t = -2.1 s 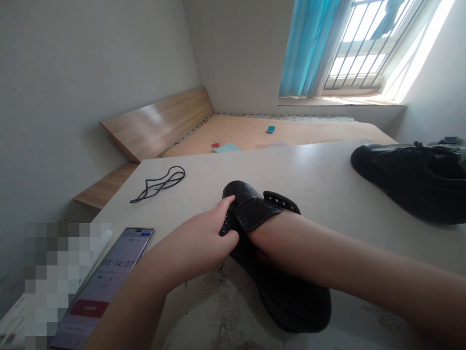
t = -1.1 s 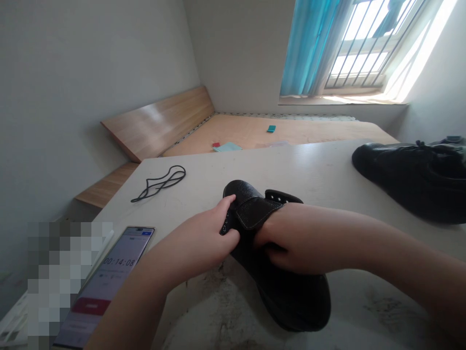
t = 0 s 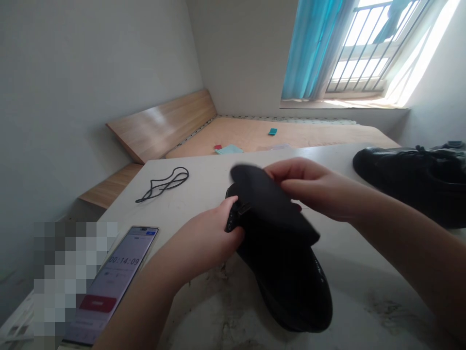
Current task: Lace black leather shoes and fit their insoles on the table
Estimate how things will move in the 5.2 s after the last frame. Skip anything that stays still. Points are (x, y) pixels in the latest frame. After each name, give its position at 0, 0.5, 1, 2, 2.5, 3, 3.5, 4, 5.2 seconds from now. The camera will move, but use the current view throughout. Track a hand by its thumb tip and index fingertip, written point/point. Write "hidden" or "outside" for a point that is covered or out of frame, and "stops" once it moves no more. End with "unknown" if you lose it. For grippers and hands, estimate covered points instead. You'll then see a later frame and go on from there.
black leather shoe: (278, 264) (290, 270) (290, 270) (279, 251) (258, 242) (193, 175) (189, 178) (192, 172) (189, 177)
black leather shoe: (420, 184) (420, 184) (420, 184) (420, 184) (420, 184) (420, 184) (420, 184) (429, 182) (290, 238)
black insole: (273, 206) (256, 179) (187, 189) (176, 181) (167, 182) hidden hidden hidden (161, 198)
left hand: (249, 222)/(254, 206) (222, 181)/(255, 193) (173, 190)/(174, 199) (191, 204)/(187, 198) (185, 205)/(180, 198) unknown
right hand: (272, 198)/(274, 205) (272, 145)/(283, 154) (261, 165)/(257, 159) (271, 219)/(267, 207) (290, 295)/(290, 305) (184, 200)/(188, 193) (248, 218)/(234, 187) (448, 201)/(465, 182) (278, 279)/(303, 299)

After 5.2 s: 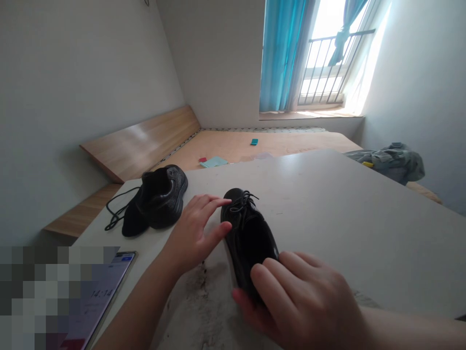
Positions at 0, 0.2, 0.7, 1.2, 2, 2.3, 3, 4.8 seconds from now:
black leather shoe: (249, 245) (244, 250) (244, 257) (244, 256) (246, 257) (244, 249) (243, 250) (245, 259)
black shoelace: (242, 202) (242, 202) (244, 208) (251, 202) (249, 218) (245, 215) (240, 217) (239, 223)
left hand: (230, 220)/(232, 204) (243, 239)/(241, 209) (236, 235)/(239, 216) (235, 237)/(241, 216) (244, 235)/(238, 232) (240, 243)/(224, 258) (212, 209)/(216, 247) (225, 257)/(237, 279)
right hand: (241, 284)/(265, 299) (239, 320)/(259, 310) (249, 193)/(258, 208) (276, 173)/(286, 189) (284, 206)/(272, 214) (257, 208)/(249, 201) (272, 233)/(291, 253) (244, 216)/(249, 221)

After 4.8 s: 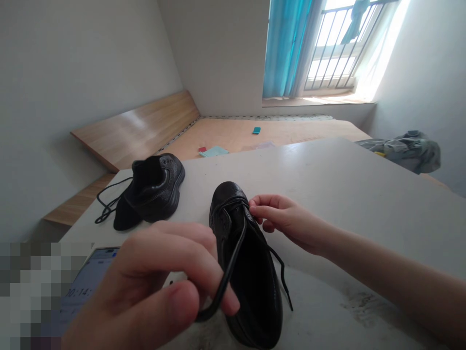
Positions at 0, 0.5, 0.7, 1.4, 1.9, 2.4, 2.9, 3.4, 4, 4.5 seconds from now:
black shoelace: (240, 224) (243, 215) (245, 213) (253, 185) (243, 236) (241, 208) (241, 204) (248, 190) (245, 200) (248, 204)
left hand: (221, 278)/(237, 301) (233, 219)/(231, 212) (233, 220)/(231, 212) (232, 222)/(229, 213) (224, 204)/(224, 210) (220, 205)/(222, 210) (220, 205)/(222, 211) (233, 219)/(242, 216) (222, 206)/(223, 207) (229, 210)/(223, 222)
right hand: (246, 212)/(252, 216) (247, 210)/(250, 216) (251, 204)/(256, 204) (290, 125)/(306, 132) unknown

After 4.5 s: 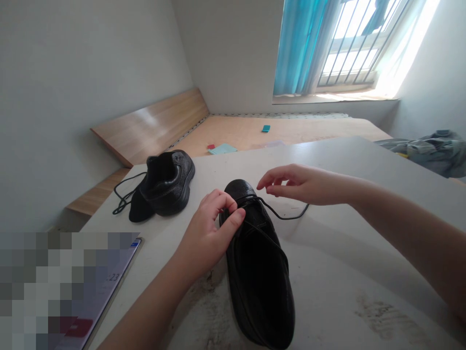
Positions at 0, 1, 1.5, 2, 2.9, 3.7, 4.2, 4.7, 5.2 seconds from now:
black shoelace: (258, 202) (224, 203) (242, 214) (255, 222) (260, 228) (249, 193) (244, 196) (237, 168) (226, 179)
left hand: (239, 208)/(234, 219) (184, 201)/(194, 199) unknown
right hand: (264, 192)/(257, 192) (254, 212)/(236, 208) (250, 213)/(237, 210) (252, 194)/(253, 200) unknown

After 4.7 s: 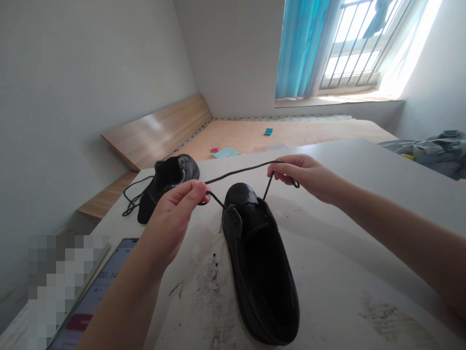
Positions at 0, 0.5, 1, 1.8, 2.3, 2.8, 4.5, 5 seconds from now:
black leather shoe: (259, 262) (259, 262) (259, 262) (258, 263) (258, 264) (260, 262) (261, 276) (262, 277)
black shoelace: (241, 171) (231, 182) (236, 201) (170, 169) (212, 195) (204, 194) stops
left hand: (207, 184)/(207, 198) (187, 188)/(188, 203) (254, 234)/(256, 188) (187, 182)/(198, 179) (212, 207)/(220, 203) (237, 211)/(242, 195) (228, 230)/(235, 199) (229, 231)/(234, 200)
right hand: (268, 167)/(270, 180) (271, 167)/(290, 176) (250, 225)/(242, 228) (256, 215)/(236, 216) (257, 214)/(239, 216) (271, 229)/(268, 245) (245, 268)/(233, 244) (253, 257)/(244, 256)

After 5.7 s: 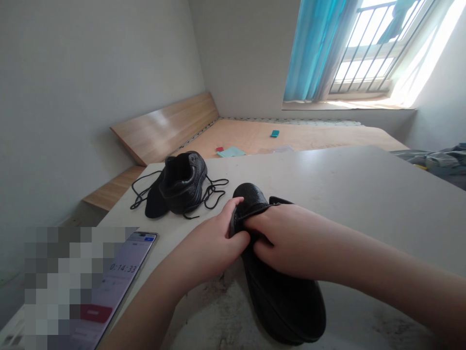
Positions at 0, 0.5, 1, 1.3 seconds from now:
black leather shoe: (277, 278) (279, 263) (273, 261) (273, 261)
black insole: hidden (354, 204) (313, 140) (233, 158)
left hand: (242, 232)/(244, 199) (261, 220)/(244, 183) (197, 174)/(205, 175) (204, 172)/(205, 178)
right hand: (262, 238)/(254, 243) (291, 191)/(308, 211) (281, 126)/(256, 140) (205, 179)/(211, 176)

